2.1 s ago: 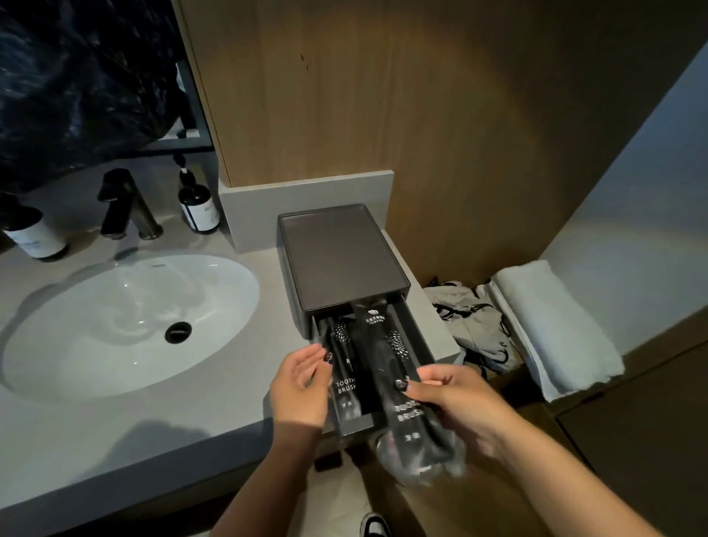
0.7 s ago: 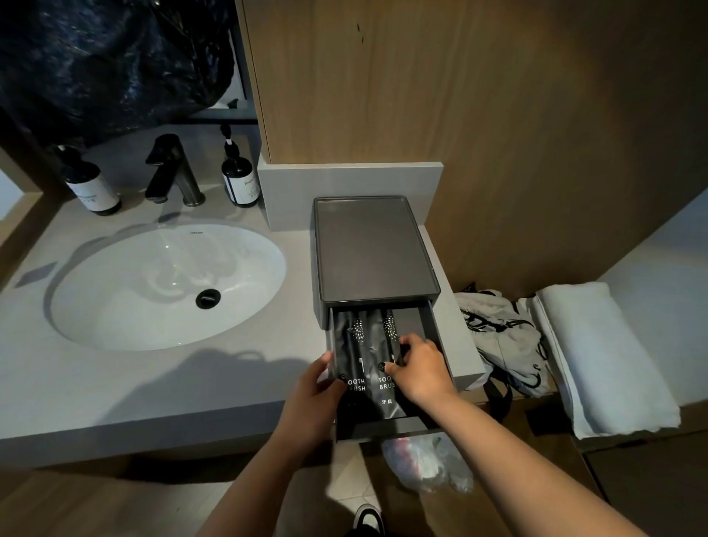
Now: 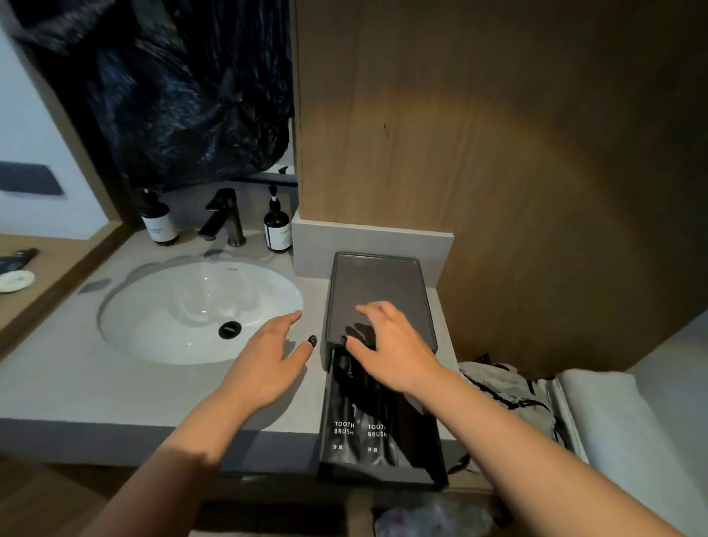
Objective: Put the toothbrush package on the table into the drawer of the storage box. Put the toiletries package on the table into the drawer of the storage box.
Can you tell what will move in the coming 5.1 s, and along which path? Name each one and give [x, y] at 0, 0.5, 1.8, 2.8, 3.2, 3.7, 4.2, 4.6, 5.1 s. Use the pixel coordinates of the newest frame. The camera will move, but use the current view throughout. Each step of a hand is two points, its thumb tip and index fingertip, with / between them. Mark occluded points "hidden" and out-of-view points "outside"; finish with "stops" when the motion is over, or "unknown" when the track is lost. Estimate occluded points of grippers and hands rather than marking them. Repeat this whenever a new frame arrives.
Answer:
left hand: [311, 340]/[302, 308] [124, 349]/[121, 304] outside outside outside outside outside outside outside
right hand: [346, 333]/[356, 299] [199, 344]/[227, 294] outside outside outside outside outside outside outside

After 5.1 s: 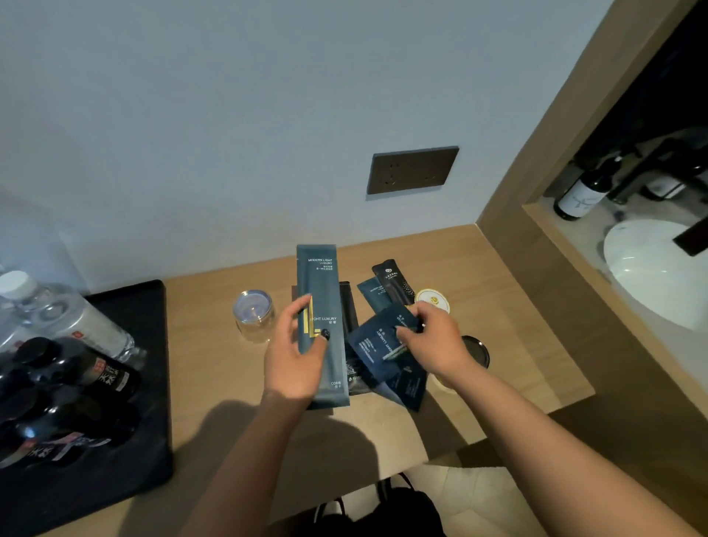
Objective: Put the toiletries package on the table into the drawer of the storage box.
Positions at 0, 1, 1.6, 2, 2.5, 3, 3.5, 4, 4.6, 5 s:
long teal toiletries package: [322, 323] outside outside outside outside outside outside outside outside outside
square teal toiletries packet: [384, 342] outside outside outside outside outside outside outside outside outside
left hand: [321, 339]/[315, 298] outside outside outside outside outside outside outside outside outside
right hand: [398, 328]/[401, 324] outside outside outside outside outside outside outside outside outside

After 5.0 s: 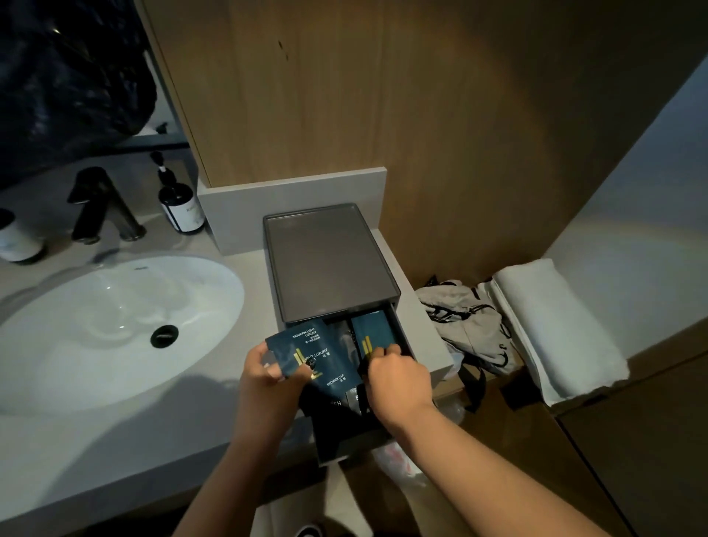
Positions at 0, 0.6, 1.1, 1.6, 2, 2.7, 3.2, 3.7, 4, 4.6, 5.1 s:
long teal toiletries package: [378, 349] [379, 347] [378, 344] [398, 367] stops
square teal toiletries packet: [313, 360] [308, 353] [321, 358] [351, 359] [373, 338] [370, 333] [367, 329] [365, 329] [371, 328] stops
left hand: [309, 369]/[291, 349] [305, 382]/[299, 355] [314, 386]/[305, 362] [340, 386]/[328, 357] [369, 367]/[344, 335] [371, 346]/[344, 320] [372, 347]/[333, 323] [377, 347]/[329, 328] [376, 345]/[326, 329] [290, 416]/[234, 368] outside
right hand: [381, 370]/[381, 354] [380, 393]/[373, 347] [375, 382]/[376, 340] [400, 370]/[388, 342] [420, 375]/[411, 345] [437, 388]/[424, 356] [435, 390]/[420, 359] [438, 388]/[416, 361] [433, 385]/[412, 354] [353, 385]/[330, 335] [153, 512]/[138, 442]

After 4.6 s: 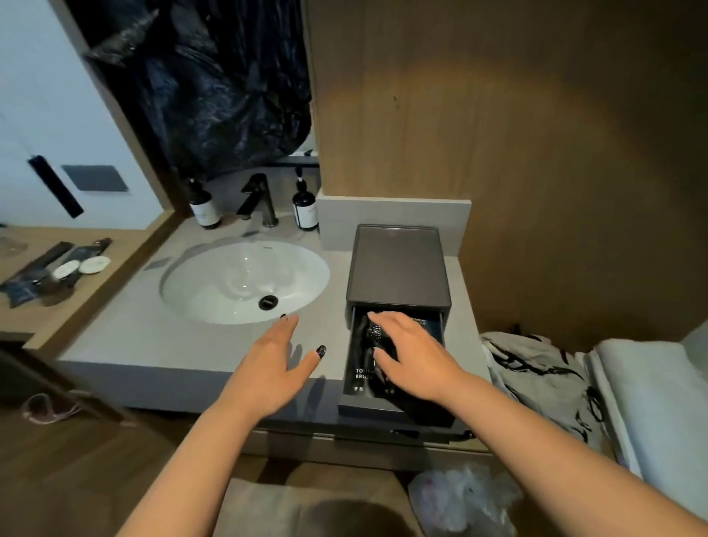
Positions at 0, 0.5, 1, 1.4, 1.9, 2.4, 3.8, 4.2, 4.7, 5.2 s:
black toothbrush package: [39, 264] [39, 264] [39, 264] [39, 264] [39, 264] [39, 264] [35, 265] [33, 252] [9, 227] [14, 231]
left hand: [321, 346]/[297, 305] [152, 378]/[146, 344] outside outside outside outside [14, 273]/[15, 267] [9, 263]/outside outside outside
right hand: [373, 346]/[369, 306] [226, 372]/[231, 331] [46, 370]/[62, 334] [41, 313]/[50, 288] [3, 272]/[7, 256] outside outside/[13, 234] outside/[14, 231] outside/[6, 212] [12, 207]/[16, 208]

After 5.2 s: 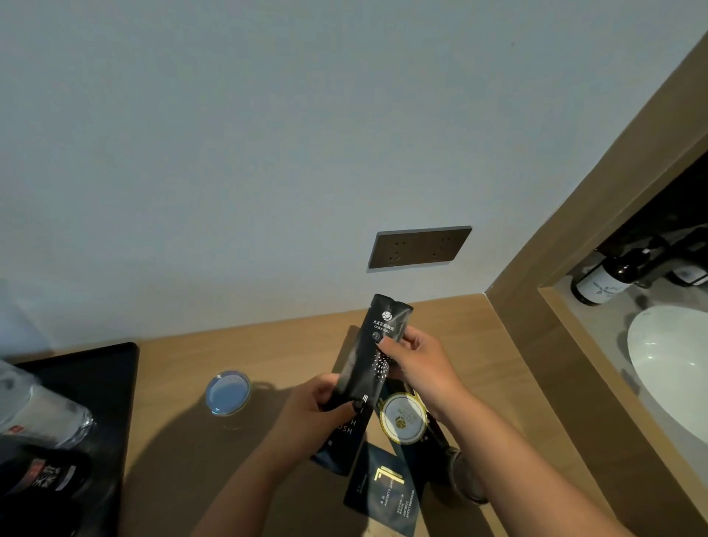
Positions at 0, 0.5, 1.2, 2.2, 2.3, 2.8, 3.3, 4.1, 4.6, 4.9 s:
black toothbrush package: [363, 382] [326, 356] [318, 340] [306, 354] [338, 368] [523, 492] outside outside outside outside
black toothbrush package: [426, 443] [406, 381] [399, 375] [439, 359] [454, 377] [683, 491] outside outside outside outside
left hand: [354, 408]/[355, 391] [323, 382]/[321, 367] [313, 366]/[311, 349] [321, 382]/[337, 351] [357, 397]/[371, 374] [531, 511]/outside outside outside outside outside
right hand: [379, 341]/[374, 339] [395, 361]/[402, 349] [387, 362]/[389, 353] [434, 323]/[436, 313] [454, 335]/[455, 322] [696, 443]/[690, 419] outside outside outside outside

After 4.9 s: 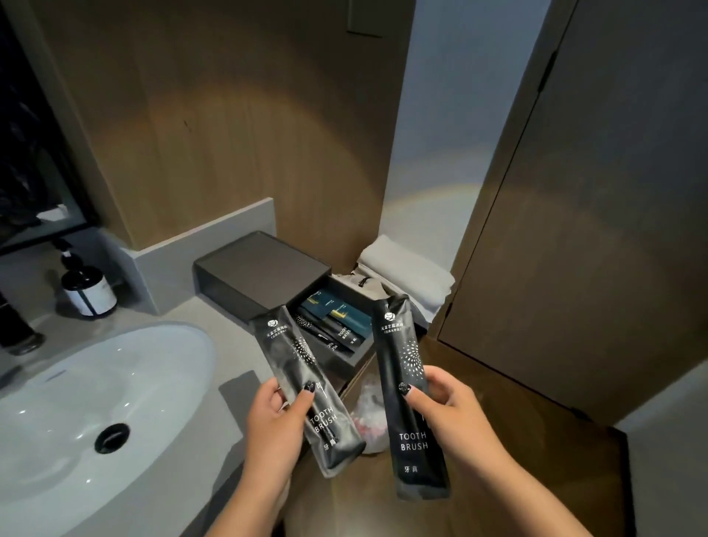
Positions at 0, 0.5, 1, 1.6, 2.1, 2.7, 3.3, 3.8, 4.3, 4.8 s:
black toothbrush package: [308, 390] [308, 350] [284, 298] [307, 317] [310, 328] [301, 323] [328, 304] [383, 298] [339, 315] [335, 321]
black toothbrush package: [409, 396] [414, 305] [367, 279] [343, 295] [342, 302] [337, 305] [343, 291] [348, 278] stops
left hand: [309, 392]/[307, 376] [308, 353]/[282, 337] [276, 309]/[259, 299] [296, 334]/[277, 330] [297, 345]/[278, 341] [290, 337]/[278, 328] [324, 318]/[313, 307] [327, 320]/[325, 302] [329, 333]/[323, 319] [329, 336]/[316, 312]
right hand: [406, 392]/[397, 378] [395, 316]/[388, 314] [350, 304]/[341, 305] [316, 318]/[309, 317] [313, 324]/[320, 320] [315, 319]/[323, 320] [340, 307]/[331, 312] [399, 305]/[385, 304] [344, 316]/[340, 314] [341, 320]/[340, 315]

